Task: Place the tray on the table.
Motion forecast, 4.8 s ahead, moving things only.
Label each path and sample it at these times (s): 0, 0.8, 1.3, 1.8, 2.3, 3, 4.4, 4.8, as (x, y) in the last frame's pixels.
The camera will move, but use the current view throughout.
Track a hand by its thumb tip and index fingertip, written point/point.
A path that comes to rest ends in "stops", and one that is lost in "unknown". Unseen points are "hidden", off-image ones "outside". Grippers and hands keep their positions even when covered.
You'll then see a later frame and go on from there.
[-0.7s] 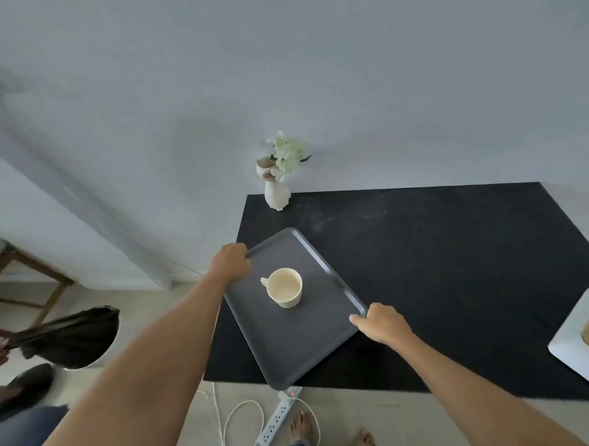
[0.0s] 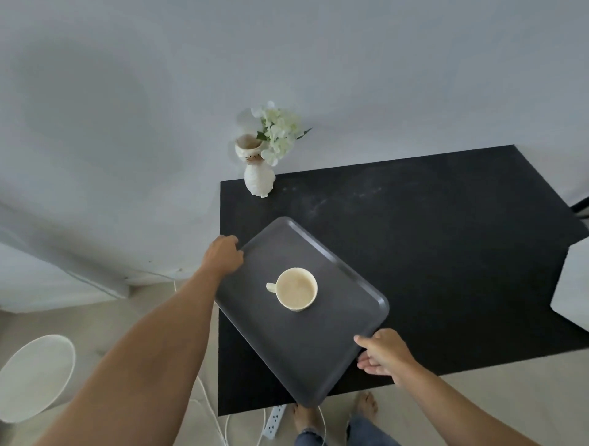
dark gray tray: (300, 307) (301, 307) (322, 295) (350, 266) (351, 238) (346, 215) (344, 210) (349, 205)
cream mug: (296, 289) (300, 291) (323, 279) (351, 252) (352, 225) (345, 202) (343, 197) (346, 192)
left hand: (239, 250)/(234, 244) (243, 251)/(244, 251) (256, 259)/(254, 263) (285, 257)/(282, 261) (291, 236)/(288, 239) (289, 214)/(288, 217) (288, 208)/(284, 215) (310, 216)/(299, 221)
right hand: (354, 338)/(364, 344) (358, 350)/(365, 349) (390, 322)/(395, 310) (420, 263)/(422, 251) (418, 225)/(416, 218) (406, 201)/(407, 193) (399, 195)/(406, 188) (416, 199)/(421, 189)

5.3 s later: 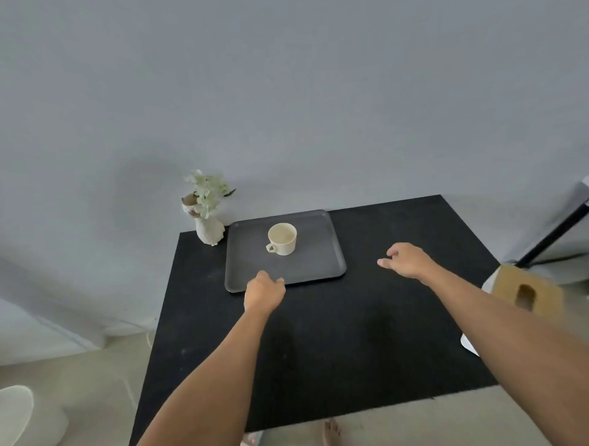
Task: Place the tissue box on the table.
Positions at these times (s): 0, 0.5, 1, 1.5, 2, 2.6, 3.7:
white tissue box with wooden lid: (520, 303) (520, 303) (547, 322) (531, 311) (453, 270) (394, 216) (375, 192)
left hand: (280, 279)/(269, 283) (388, 317)/(364, 313) (507, 332)/(469, 334) (501, 326)/(470, 322) (417, 285)/(410, 274) (362, 230)/(368, 223) (343, 205)/(351, 197)
right hand: (379, 258)/(389, 253) (476, 274)/(484, 270) (551, 268)/(551, 264) (540, 278)/(533, 273) (478, 254)/(477, 251) (418, 217)/(423, 207) (396, 193)/(400, 188)

